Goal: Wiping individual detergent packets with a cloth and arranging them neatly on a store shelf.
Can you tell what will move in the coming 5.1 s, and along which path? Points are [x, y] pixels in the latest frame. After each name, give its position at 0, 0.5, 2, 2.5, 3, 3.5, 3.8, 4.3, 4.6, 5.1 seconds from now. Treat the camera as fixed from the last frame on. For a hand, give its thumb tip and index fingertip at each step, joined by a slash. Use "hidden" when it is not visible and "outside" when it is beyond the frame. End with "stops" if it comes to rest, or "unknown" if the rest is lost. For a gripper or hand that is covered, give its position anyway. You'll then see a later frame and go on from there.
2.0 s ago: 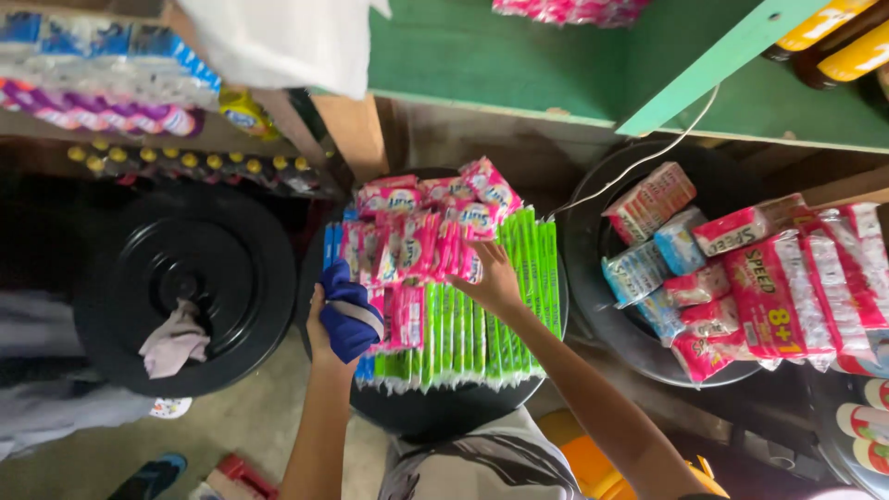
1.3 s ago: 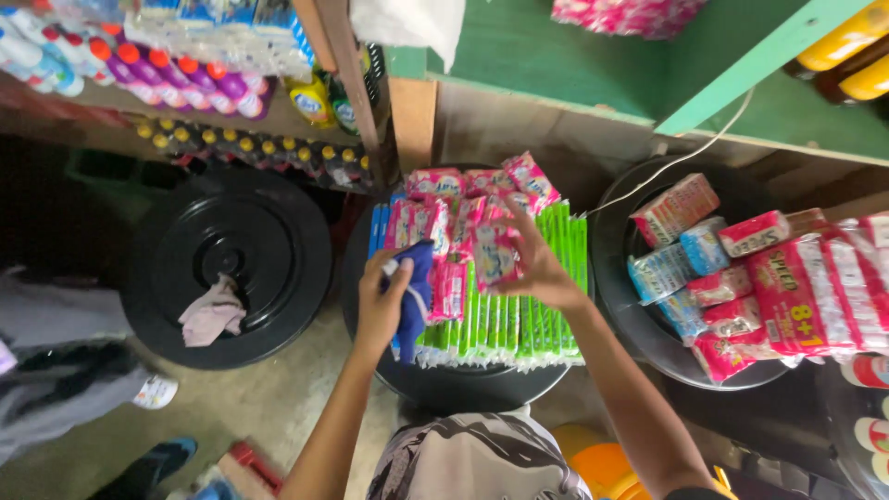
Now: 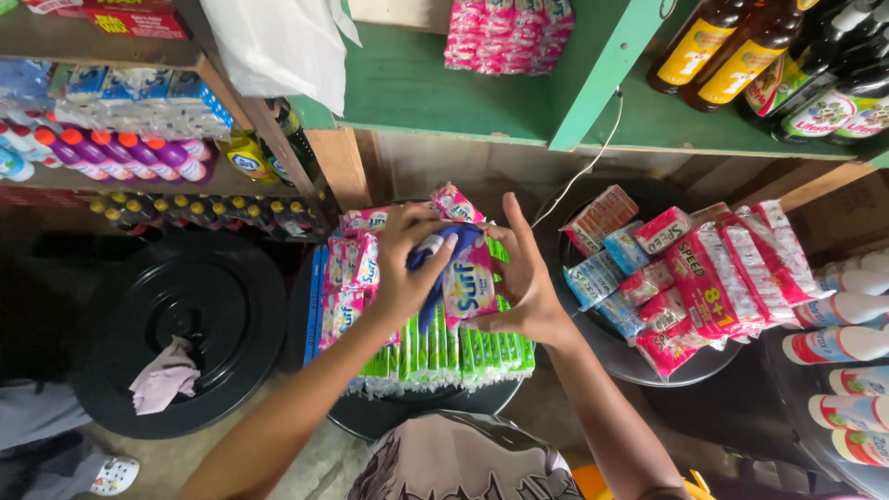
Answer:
dark blue cloth: [442, 258] [497, 285] [415, 258] [421, 311] [405, 264] [447, 270] [440, 216] [416, 85] [413, 84] [389, 102]
pink Surf detergent packet: [469, 282] [510, 274] [436, 282] [415, 252] [419, 233] [466, 221] [471, 169] outside outside outside
left hand: [456, 243]/[455, 236] [503, 258]/[502, 250] [418, 283]/[425, 242] [396, 214]/[423, 217] [422, 212]/[391, 206] [482, 240]/[454, 232] [465, 188]/[439, 188] [422, 77]/[409, 67] [416, 76]/[402, 71] [401, 80]/[386, 86]
right hand: [466, 327]/[511, 195] [489, 308]/[491, 230] [429, 298]/[416, 250] [402, 304]/[415, 201] [435, 286]/[433, 245] [485, 245]/[472, 233] [487, 193]/[490, 180] [544, 9]/outside [553, 4]/outside [527, 45]/[539, 1]

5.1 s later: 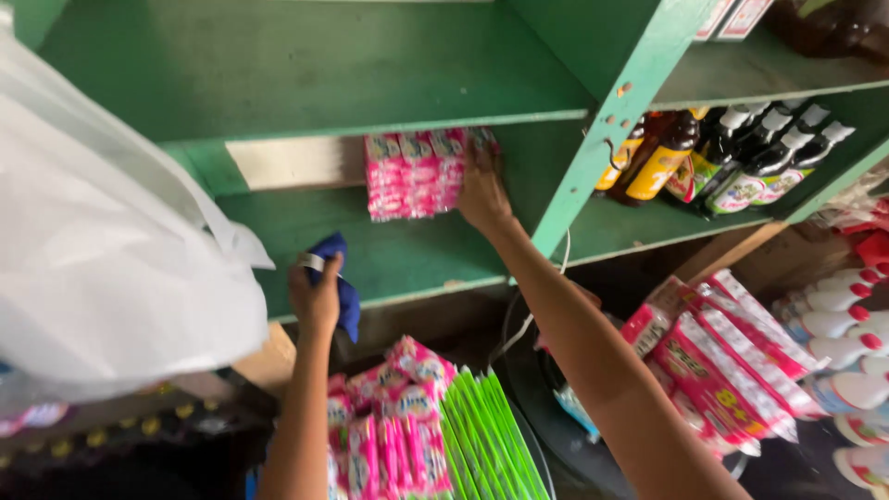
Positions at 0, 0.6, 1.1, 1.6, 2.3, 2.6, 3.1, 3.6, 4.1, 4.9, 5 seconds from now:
dark blue cloth: [333, 282] outside outside outside outside outside outside outside outside [422, 425] [435, 382]
pink Surf detergent packet: hidden [389, 450] [375, 452] outside outside outside outside outside outside [432, 418] [430, 373]
left hand: [343, 258]/[326, 263] outside outside outside outside outside outside/[426, 499] outside/[420, 484] outside [376, 379]/[393, 363] [375, 341]/[406, 336]
right hand: [466, 189]/[469, 149] [379, 487]/[381, 421] outside/[364, 414] outside/[411, 498] outside/[443, 480] outside/[452, 466] outside/[447, 490] outside outside [468, 465]/[469, 447] [465, 415]/[457, 393]

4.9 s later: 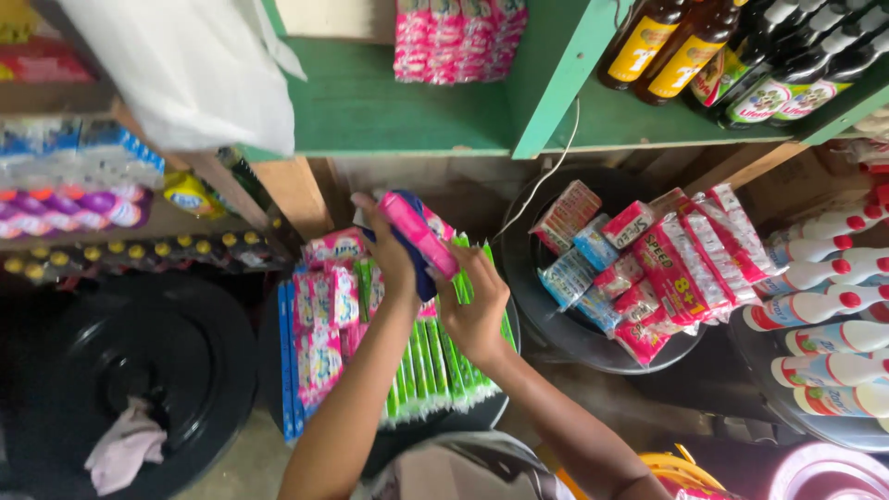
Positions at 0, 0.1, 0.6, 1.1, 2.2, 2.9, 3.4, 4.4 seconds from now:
dark blue cloth: [411, 250] [427, 220] [366, 129] [365, 131] [311, 356] [363, 350] [428, 318] [457, 337]
pink Surf detergent packet: [418, 233] [422, 201] [450, 60] [463, 14] hidden hidden hidden hidden
pink Surf detergent packet: hidden hidden hidden hidden [383, 305] [388, 321] [447, 341] [474, 310]
left hand: [377, 195]/[395, 203] [379, 166]/[409, 185] [377, 108]/[364, 120] [372, 116]/[353, 117] [277, 331]/[292, 337] [372, 352]/[375, 318] [440, 335]/[444, 309] [467, 322]/[468, 300]
right hand: [439, 262]/[441, 245] [444, 229]/[438, 204] [470, 80]/[461, 65] [471, 33]/[462, 18] [378, 332]/[383, 275] [398, 359]/[418, 252] [450, 367]/[480, 235] [473, 358]/[490, 215]

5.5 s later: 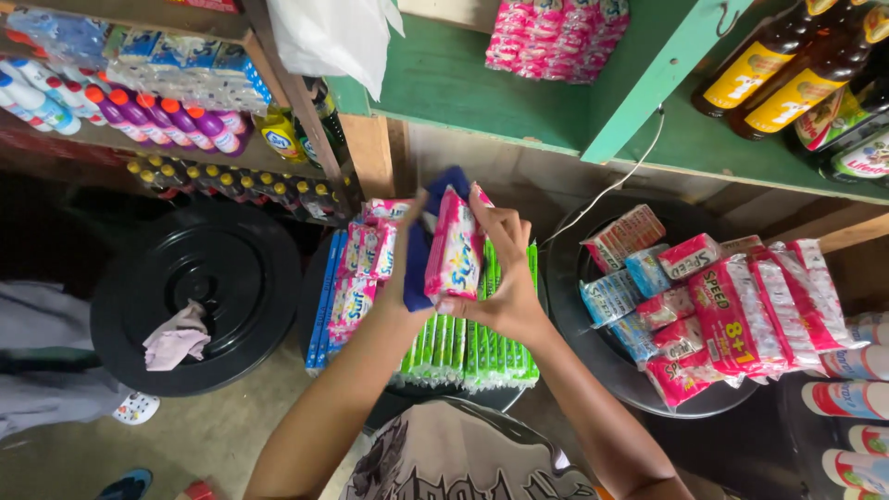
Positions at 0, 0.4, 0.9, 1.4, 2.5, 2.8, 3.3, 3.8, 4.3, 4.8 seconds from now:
dark blue cloth: [424, 243] [439, 296] [437, 297] [444, 264] [515, 283] [493, 263] [503, 191] [466, 96] [467, 99] [462, 102]
pink Surf detergent packet: [456, 247] [461, 224] [475, 221] [484, 214] [521, 220] [523, 210] [546, 90] outside outside outside
left hand: [420, 192]/[446, 179] [410, 212]/[462, 217] [462, 224]/[469, 220] [462, 226]/[450, 225] [517, 304]/[548, 269] [526, 264]/[502, 207] [531, 156]/[505, 158] [473, 84]/[466, 70] [472, 90]/[465, 74] [472, 89]/[460, 77]
right hand: [429, 312]/[468, 194] [435, 276]/[460, 177] [448, 269]/[502, 170] [488, 237]/[504, 204] [554, 219]/[501, 226] [565, 211]/[520, 190] [526, 156]/[542, 134] [567, 36]/[578, 17] [558, 16]/[574, 17] [550, 26]/[562, 39]

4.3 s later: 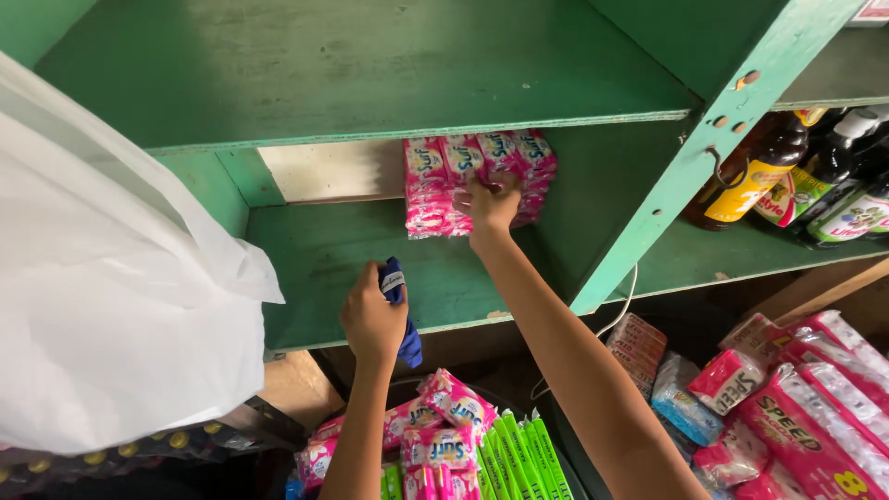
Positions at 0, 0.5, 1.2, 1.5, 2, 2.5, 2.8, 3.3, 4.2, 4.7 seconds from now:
dark blue cloth: [399, 303] [393, 306] [359, 433] outside outside outside outside outside outside outside
left hand: [402, 290]/[388, 274] [401, 287]/[382, 276] [330, 395]/[329, 384] outside outside outside outside outside outside outside
right hand: [475, 178]/[492, 174] [470, 193]/[487, 200] [437, 409]/[430, 391] outside outside outside outside outside outside outside

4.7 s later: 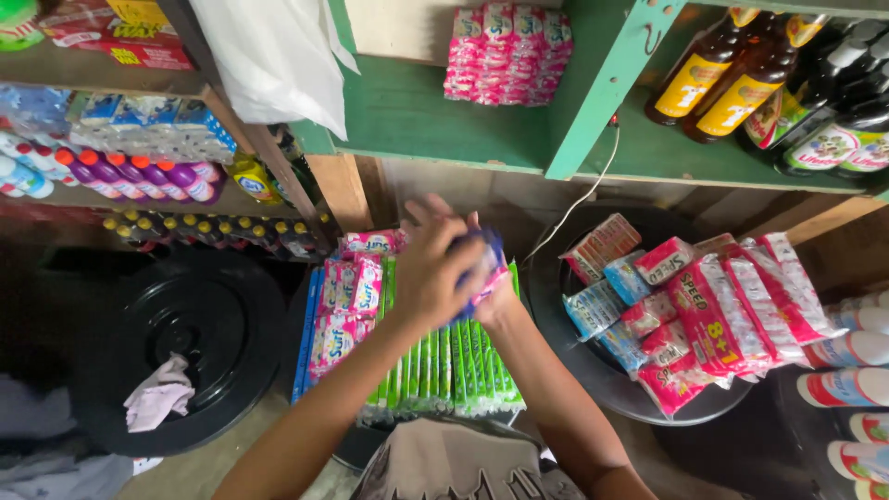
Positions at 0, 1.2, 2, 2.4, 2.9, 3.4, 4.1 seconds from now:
dark blue cloth: [476, 267] [494, 226] [422, 109] [407, 122] [408, 124] [407, 124] [348, 301]
pink Surf detergent packet: [489, 285] [514, 207] [445, 125] [457, 19] [457, 13] [457, 9] hidden
left hand: [481, 260]/[478, 240] [507, 215]/[502, 199] [431, 91]/[414, 101] [409, 79]/[402, 106] [408, 84]/[398, 104] [406, 85]/[397, 102] [333, 267]/[344, 274]
right hand: [474, 202]/[444, 203] [500, 206]/[460, 210] [461, 165]/[456, 162] [470, 50]/[475, 56] [463, 24]/[478, 40] [445, 51]/[452, 20] [465, 331]/[466, 313]

